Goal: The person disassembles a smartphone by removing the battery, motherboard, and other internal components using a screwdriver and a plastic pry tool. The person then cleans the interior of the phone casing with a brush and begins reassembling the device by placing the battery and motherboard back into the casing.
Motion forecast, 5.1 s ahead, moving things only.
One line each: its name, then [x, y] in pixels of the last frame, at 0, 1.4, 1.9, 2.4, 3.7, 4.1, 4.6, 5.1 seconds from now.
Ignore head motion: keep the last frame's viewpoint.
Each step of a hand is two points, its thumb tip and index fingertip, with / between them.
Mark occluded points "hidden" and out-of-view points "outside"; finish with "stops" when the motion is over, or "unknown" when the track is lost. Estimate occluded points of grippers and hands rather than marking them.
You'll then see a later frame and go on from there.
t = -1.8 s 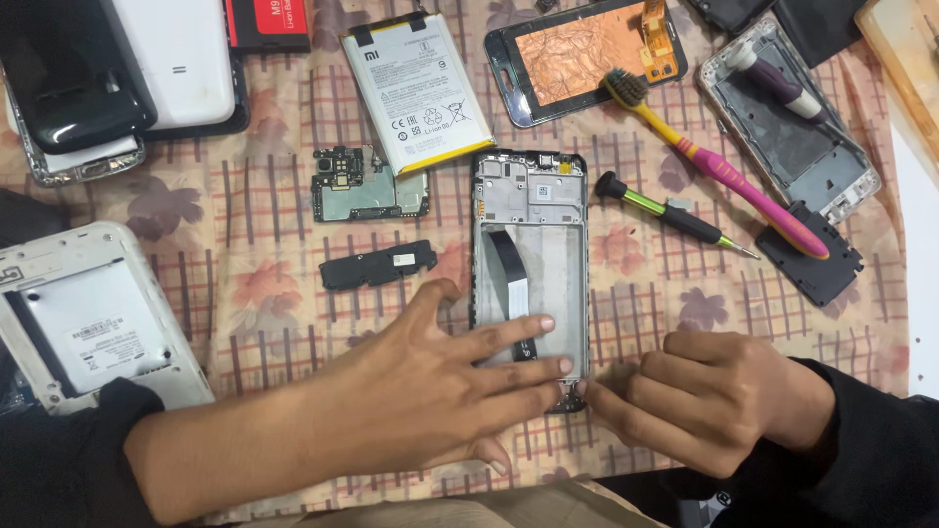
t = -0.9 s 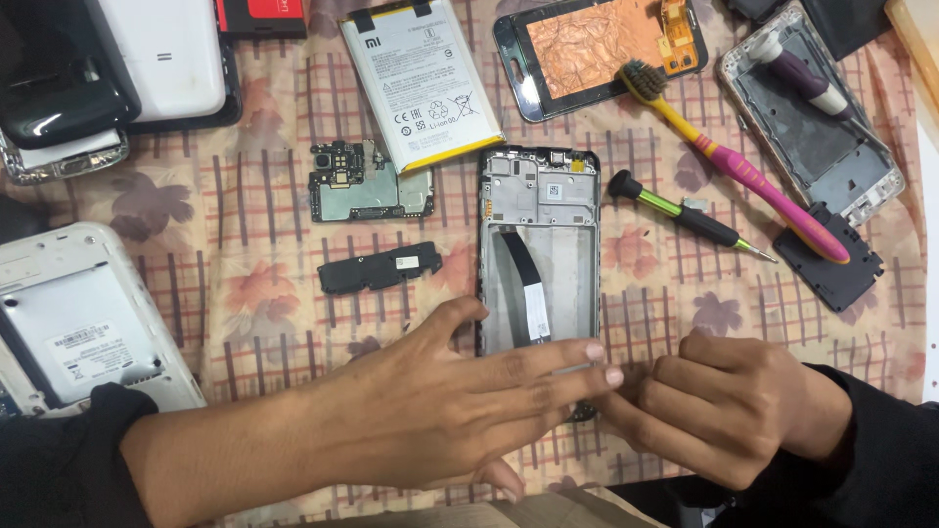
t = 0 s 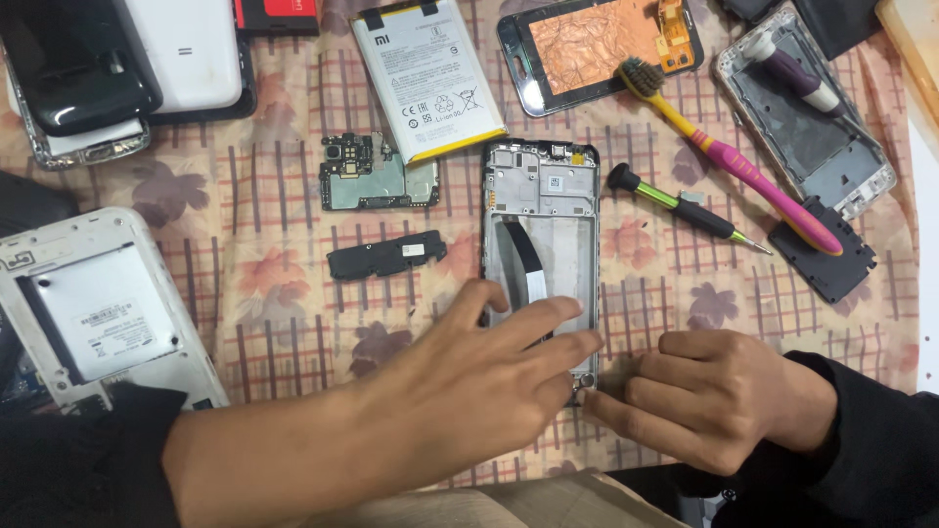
open smartphone chassis: [540, 273] [534, 273] [536, 271] [536, 271] [530, 273] [534, 274] [521, 272] [531, 271]
black flex cable with white label: [534, 279] [534, 279] [534, 279] [534, 279] hidden [535, 263] [562, 314] [536, 278]
left hand: [526, 403]/[543, 380] [551, 372]/[554, 365] [543, 377]/[538, 351] [542, 371]/[538, 356] [541, 393]/[529, 379] [519, 402]/[536, 386] [592, 441]/[566, 400] [529, 425]/[533, 397]
right hand: [626, 413]/[593, 383] [621, 413]/[585, 384] [621, 413]/[586, 381] [623, 414]/[584, 383] [619, 413]/[581, 385] [630, 423]/[592, 395] [663, 442]/[636, 417] [646, 436]/[615, 405]

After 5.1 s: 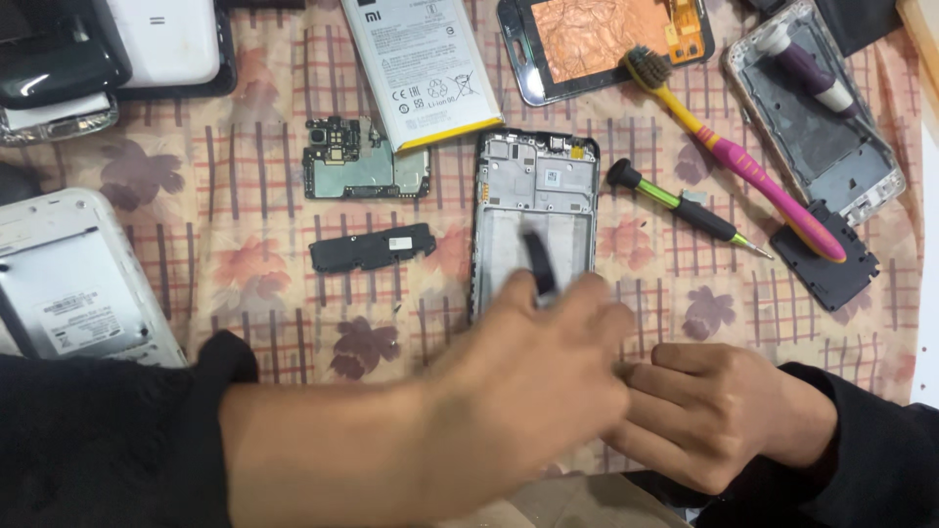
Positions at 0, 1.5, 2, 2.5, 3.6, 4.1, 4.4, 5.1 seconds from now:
white Mi battery with yellow edges: [421, 63] [421, 63] [421, 63] [454, 77] [552, 304] stops
phone motherboard: [365, 163] [365, 163] [365, 163] [365, 163] [365, 163] [395, 165] [411, 167] [451, 143]
open smartphone chassis: [534, 264] [550, 270] [547, 281] stops
black flex cable with white label: [541, 271] [540, 251] [550, 344] [550, 344] [611, 406] [610, 427] [602, 439] [585, 424]
left hand: [528, 420]/[533, 392] [555, 372]/[568, 365] [591, 280]/[595, 254] [447, 189]/[426, 4] [490, 360]/[560, 266] [369, 203]/[464, 161] [367, 202]/[364, 134] [391, 163]/[429, 57]
right hand: [645, 433]/[616, 401] [637, 381]/[633, 365] [615, 360]/[614, 315] [593, 350]/[594, 266] [639, 423]/[633, 413] [646, 436]/[658, 426] [650, 449]/[642, 438] [639, 436]/[622, 422]

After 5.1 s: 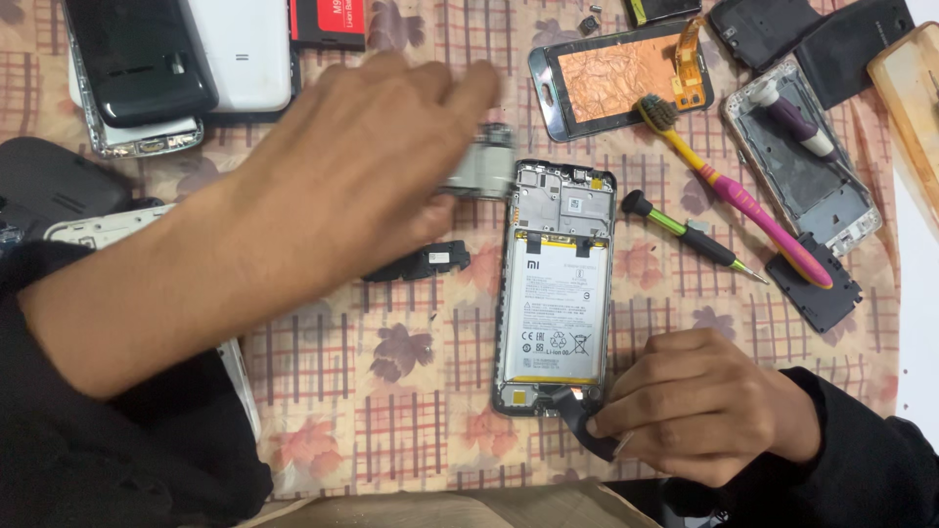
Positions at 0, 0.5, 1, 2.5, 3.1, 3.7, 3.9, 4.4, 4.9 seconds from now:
phone motherboard: [472, 164] [577, 184] [579, 202] [606, 203] stops
black flex cable with white label: [591, 439] [589, 441] [591, 440] [579, 315] stops
left hand: [413, 182]/[453, 87] [531, 211]/[558, 140] [548, 235]/[578, 164] [528, 210]/[548, 218] [537, 236]/[547, 226] [553, 240]/[551, 228] [548, 245]/[554, 227] [572, 238]/[578, 218] [550, 231]/[585, 208]
right hand: [643, 452]/[628, 438] [638, 455]/[617, 440] [636, 451]/[627, 436] [622, 317]/[605, 296] [633, 287]/[626, 239] [639, 282]/[632, 235] [633, 278]/[630, 236] [651, 267]/[643, 244] [610, 325]/[589, 277]

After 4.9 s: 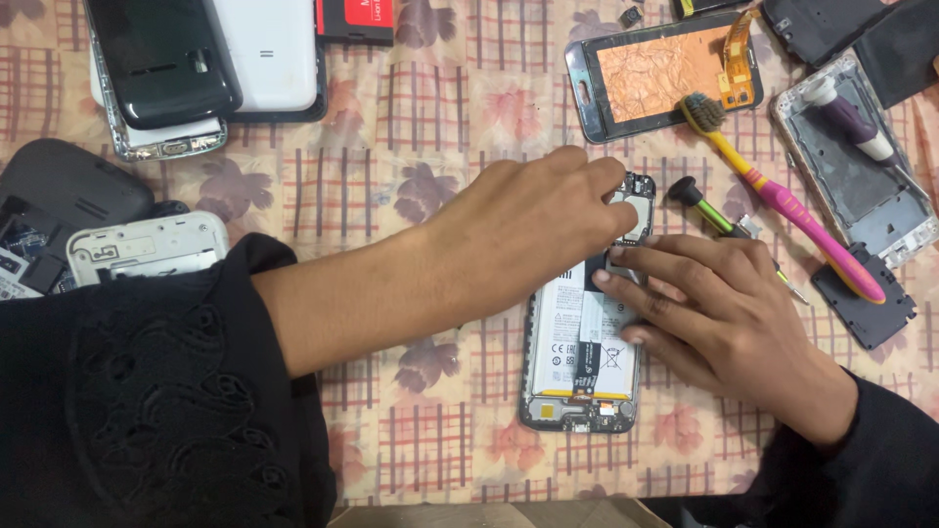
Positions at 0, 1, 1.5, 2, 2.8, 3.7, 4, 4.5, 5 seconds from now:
phone motherboard: [631, 211] [631, 208] [617, 204] [619, 207] [600, 203] [586, 195] stops
narrow black speaker cover: hidden hidden hidden hidden hidden hidden [482, 266] [590, 273] [596, 306]
black flex cable with white label: [591, 318] [587, 315] [580, 310] [583, 313] [580, 309] [583, 286] stops
left hand: [566, 235]/[602, 213] [575, 234]/[573, 224] [559, 219]/[563, 219] [543, 225]/[552, 217] [537, 234]/[543, 231] [484, 234]/[487, 211] [387, 277]/[394, 258] [466, 303]/[495, 265] [487, 359]/[494, 330]
right hand: [626, 330]/[605, 282] [618, 348]/[602, 281] [613, 346]/[599, 281] [616, 342]/[598, 275] [613, 347]/[595, 278] [681, 289]/[686, 238] [714, 249]/[742, 185] [620, 410]/[617, 337] [601, 409]/[600, 355]

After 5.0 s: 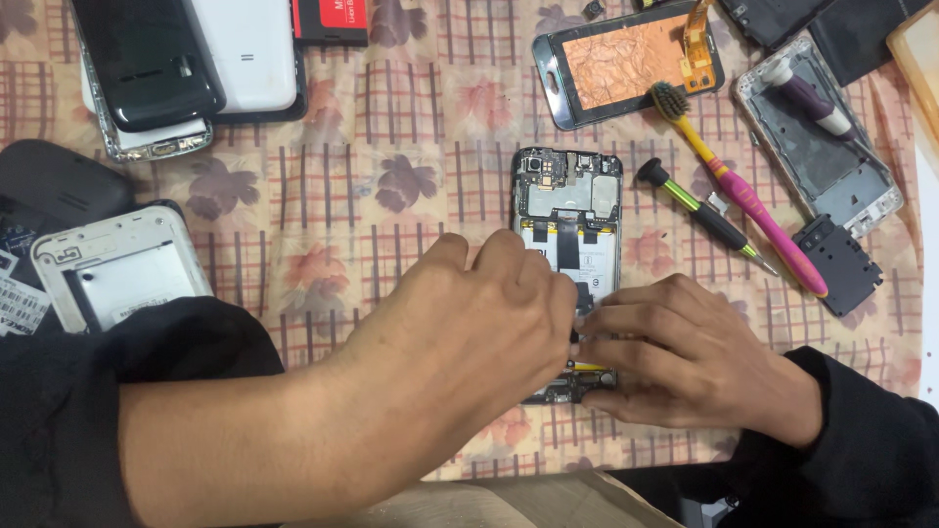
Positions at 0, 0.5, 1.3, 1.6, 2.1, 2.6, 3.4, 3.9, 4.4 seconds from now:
narrow black speaker cover: [578, 298] [580, 306] [584, 321] [587, 328] [588, 329] [593, 341] [590, 342] stops
left hand: [469, 353]/[476, 325] [487, 356]/[497, 324] [503, 365]/[476, 328] [517, 380]/[481, 330] [514, 390]/[491, 361] [527, 396]/[495, 370] [522, 399]/[497, 373] [521, 411]/[501, 377] [518, 413]/[498, 375]
right hand: [587, 400]/[585, 347] [611, 404]/[605, 384] [622, 386]/[606, 373] [616, 389]/[606, 370] [629, 386]/[609, 366] [623, 389]/[610, 369] [605, 374]/[618, 363] [632, 393]/[607, 371] [624, 410]/[628, 386]

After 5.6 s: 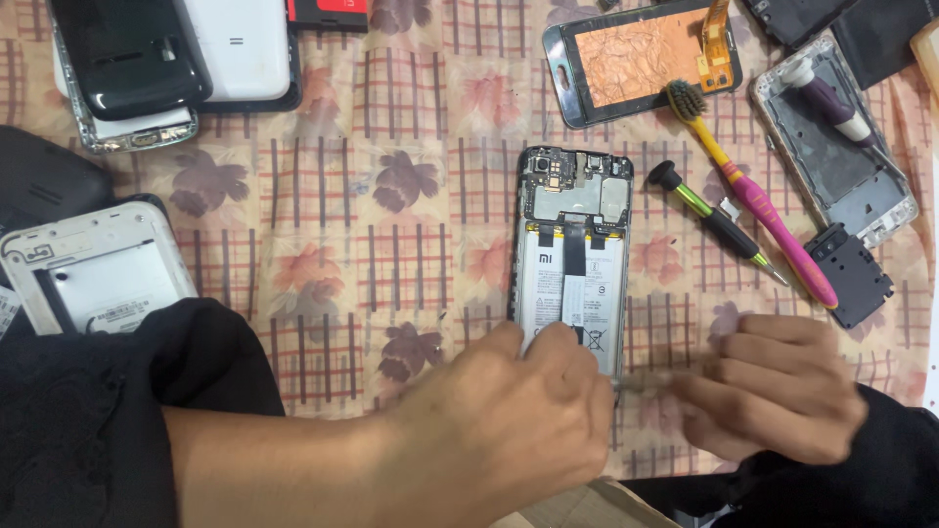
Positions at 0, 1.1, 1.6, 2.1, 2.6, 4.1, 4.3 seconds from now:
narrow black speaker cover: hidden [617, 411] [614, 418] [575, 409] [572, 396] stops
green and black screwdriver: [713, 217] [713, 217] [713, 217] [720, 222] [739, 368] [681, 438] [682, 446]
left hand: [517, 431]/[509, 410] [492, 431]/[507, 396] [515, 438]/[510, 414] [517, 427]/[558, 408] [500, 438]/[563, 406] [504, 424]/[568, 396] [516, 429]/[557, 398]
right hand: [688, 382]/[681, 375] [626, 416]/[621, 394] [672, 327]/[683, 340] [729, 260]/[747, 214] [717, 425]/[748, 345] [758, 461]/[613, 396] [771, 498]/[634, 412]

